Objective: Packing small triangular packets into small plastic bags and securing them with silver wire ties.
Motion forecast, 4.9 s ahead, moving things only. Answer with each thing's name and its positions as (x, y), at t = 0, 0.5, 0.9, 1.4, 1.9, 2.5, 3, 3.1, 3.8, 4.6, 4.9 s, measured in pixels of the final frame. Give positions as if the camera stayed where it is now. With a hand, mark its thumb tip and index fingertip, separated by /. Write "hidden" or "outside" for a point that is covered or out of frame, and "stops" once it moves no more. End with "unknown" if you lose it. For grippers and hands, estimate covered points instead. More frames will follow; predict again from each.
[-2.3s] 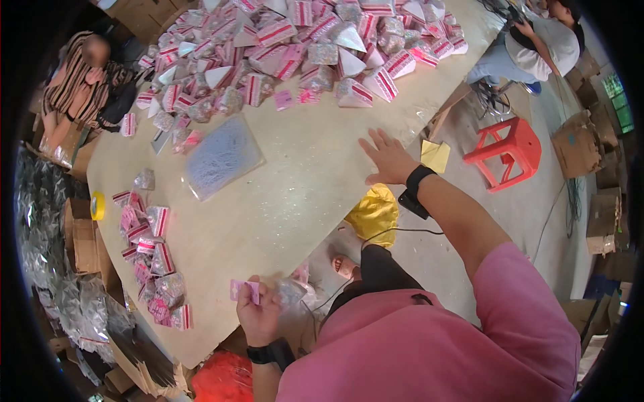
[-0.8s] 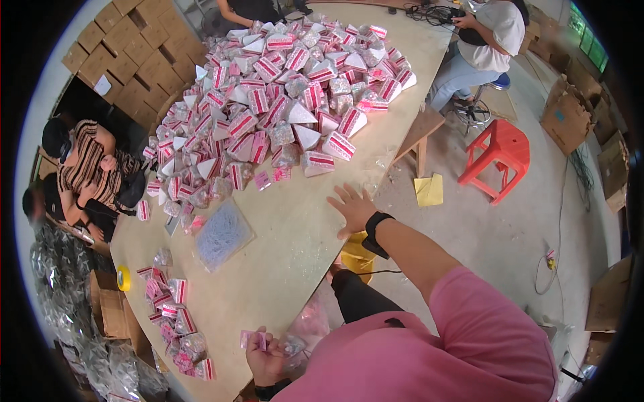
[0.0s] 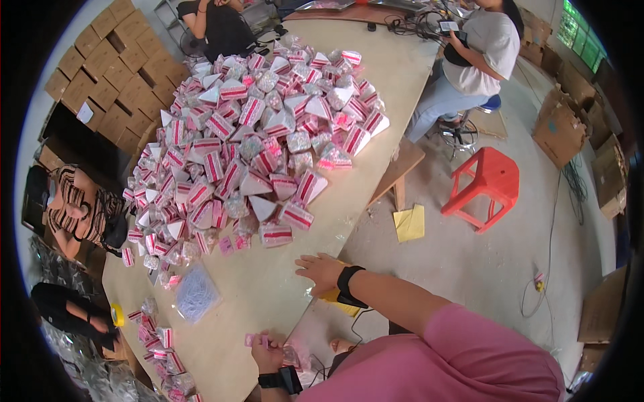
bunch of triangular packets with pink tags: (284, 353) (296, 337) (295, 338) (288, 330) (281, 331) (304, 335) (297, 362) (289, 365) (217, 351) (219, 340) (217, 325)
pink-striped triangular packet: (247, 225) (247, 225) (247, 225) (247, 225) (247, 225) (247, 225) (247, 225) (247, 225) (247, 225) (222, 251) (235, 275)
left hand: (260, 333)/(266, 332) (264, 330)/(271, 331) (276, 330)/(280, 331) (273, 322)/(283, 323) (272, 323)/(277, 324) (282, 328)/(289, 326) (274, 362)/(281, 359) (265, 365)/(272, 362) (200, 345)/(215, 339) (194, 339)/(214, 329) (189, 325)/(211, 315)
right hand: (318, 294)/(299, 270) (347, 255)/(331, 250) (367, 241)/(346, 234) (377, 229)/(364, 232) (375, 234)/(358, 234) (371, 237)/(345, 232) (370, 238)/(345, 231) (370, 239)/(345, 231) (250, 255)/(240, 247) (231, 258)/(233, 255) (234, 263)/(231, 261)

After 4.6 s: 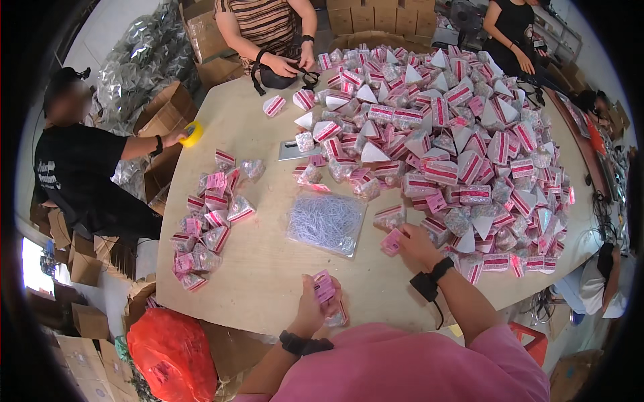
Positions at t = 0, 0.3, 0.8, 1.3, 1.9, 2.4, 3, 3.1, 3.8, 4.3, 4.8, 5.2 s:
bunch of triangular packets with pink tags: (331, 301) (345, 288) (352, 288) (353, 284) (364, 289) (370, 303) (366, 300) (365, 298) (361, 294) (377, 293) (363, 281) (374, 283)
pink-striped triangular packet: (390, 218) (389, 255) (387, 262) (387, 275) hidden hidden hidden hidden hidden hidden hidden hidden
pink-striped triangular packet: (435, 228) (435, 228) (435, 228) (435, 228) (435, 228) (435, 228) (435, 228) (435, 228) (404, 259) (392, 252) hidden hidden
left hand: (301, 273)/(336, 287) (312, 258)/(348, 274) (319, 258)/(356, 271) (325, 256)/(360, 267) (341, 254)/(375, 265) (357, 269)/(385, 281) (369, 286)/(372, 299) (368, 283)/(372, 296) (343, 263)/(362, 282) (362, 251)/(386, 262) (376, 274)/(380, 260) (379, 273)/(382, 256)
right hand: (399, 237)/(401, 236) (409, 253)/(407, 248) (408, 276)/(402, 246) (409, 282)/(395, 256) (375, 296)/(368, 292) (376, 290)/(365, 277) (410, 259)/(410, 251) (416, 253)/(414, 241) (424, 235)/(426, 236) (390, 269)/(393, 259) (384, 278)/(383, 271) (380, 271)/(380, 271)

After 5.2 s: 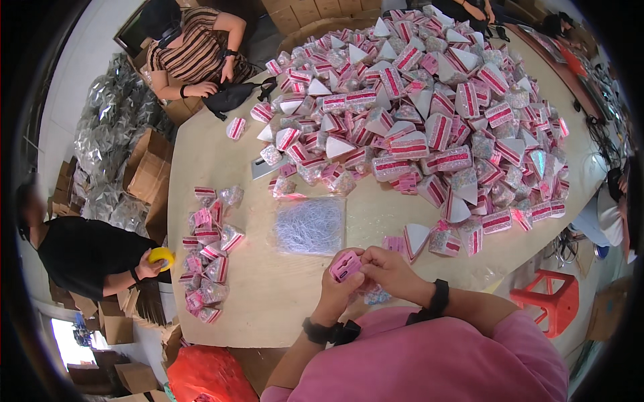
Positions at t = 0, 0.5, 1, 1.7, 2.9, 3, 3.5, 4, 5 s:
bunch of triangular packets with pink tags: (359, 281) (355, 276) (343, 284) (343, 297) (358, 292) (358, 291) (365, 289) (362, 289) (337, 275)
pink-striped triangular packet: (415, 240) (415, 240) (406, 244) (414, 275) hidden hidden hidden hidden hidden
pink-striped triangular packet: (445, 240) (445, 240) (445, 240) (445, 240) (445, 240) (445, 240) (445, 240) (423, 251) (408, 269)
left hand: (359, 272)/(362, 253) (347, 262)/(357, 255) (333, 274)/(342, 273) (299, 275)/(332, 277) (310, 254)/(349, 250) (310, 256)/(350, 248) (347, 271)/(361, 271) (324, 266)/(350, 274) (353, 299)/(352, 271)
right hand: (361, 268)/(363, 268) (361, 272)/(362, 266) (401, 258)/(401, 231) (387, 282)/(384, 279) (346, 283)/(344, 274) (343, 273)/(343, 264) (385, 263)/(385, 252) (410, 281)/(411, 262) (419, 252)/(420, 248)

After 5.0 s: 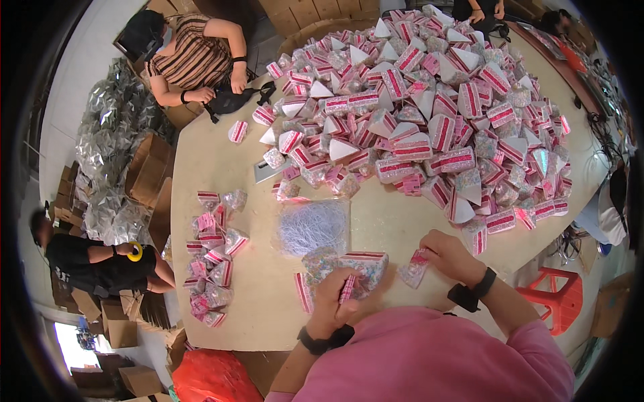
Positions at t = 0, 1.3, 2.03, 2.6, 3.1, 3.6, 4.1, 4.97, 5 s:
bunch of triangular packets with pink tags: (343, 278) (348, 280) (354, 279) (349, 283) (352, 280) (365, 279) stops
pink-striped triangular packet: (476, 239) (476, 239) (476, 239) (476, 239) (476, 239) (476, 239) (432, 263) (424, 274) (426, 273)
left hand: (360, 303)/(358, 275) (374, 287)/(368, 260) (382, 289)/(384, 270) (380, 280)/(376, 256) (382, 281)/(377, 257) (366, 276)/(366, 271) (356, 277)/(356, 272) (349, 273)/(351, 274) (347, 273)/(350, 274)
right hand: (425, 254)/(425, 250) (366, 280)/(367, 272) (369, 290)/(358, 265) (379, 296)/(368, 273) (382, 295)/(371, 274) (448, 257)/(448, 234) (432, 275)/(436, 252) (440, 258)/(445, 254) (440, 256)/(444, 252)

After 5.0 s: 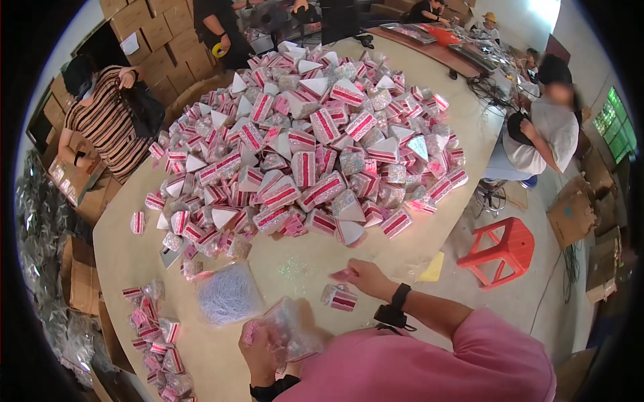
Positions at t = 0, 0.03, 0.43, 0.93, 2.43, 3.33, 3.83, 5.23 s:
bunch of triangular packets with pink tags: (282, 331) (281, 330) (261, 321) (270, 331) (277, 341) (273, 345) (258, 376) (259, 381)
left hand: (263, 326)/(267, 326) (262, 327)/(266, 326) (229, 321)/(245, 310) (245, 316)/(266, 302) (284, 313)/(277, 302) (295, 331)/(292, 323) (257, 368)/(258, 363) (249, 380)/(254, 381)
right hand: (348, 279)/(352, 273) (346, 278)/(349, 272) (318, 327)/(314, 327) (274, 323)/(271, 315) (288, 334)/(257, 319) (273, 335)/(273, 326) (253, 362)/(253, 356) (213, 279)/(216, 281)

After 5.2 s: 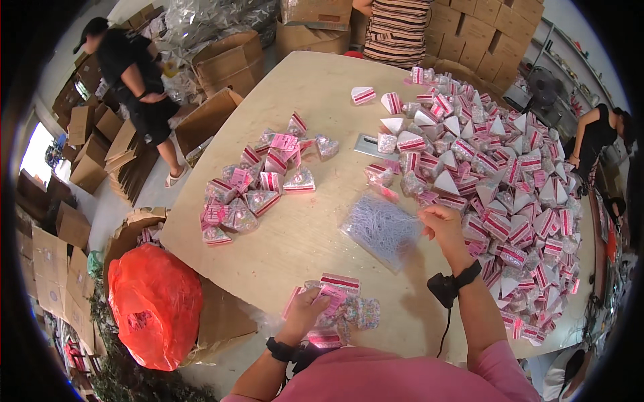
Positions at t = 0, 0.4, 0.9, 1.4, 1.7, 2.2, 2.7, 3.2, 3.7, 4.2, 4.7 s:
bunch of triangular packets with pink tags: (335, 308) (333, 306) (342, 307) (372, 316) (365, 320) (339, 326) (319, 326) (359, 322) (359, 319) (360, 323) (358, 309)
thin silver wire tie: (415, 218) (420, 215) (432, 255) (398, 293) (423, 278) (450, 233) (429, 211) (353, 274) (376, 257) (347, 270) hidden
left hand: (329, 299)/(330, 303) (329, 300)/(329, 302) (348, 309)/(360, 300) (375, 320)/(384, 313) (365, 317)/(371, 309) (338, 322)/(343, 317) (318, 323)/(325, 317) (368, 331)/(376, 325) (361, 322)/(368, 317) (365, 317)/(375, 310) (360, 302)/(368, 297)
right hand: (422, 215)/(420, 217) (439, 212)/(433, 215) (437, 251)/(432, 257) (405, 285)/(402, 292) (431, 273)/(428, 278) (456, 232)/(453, 238) (438, 214)/(432, 216) (363, 274)/(355, 279) (387, 256)/(377, 261) (358, 272)/(354, 277) (375, 293)/(370, 284)

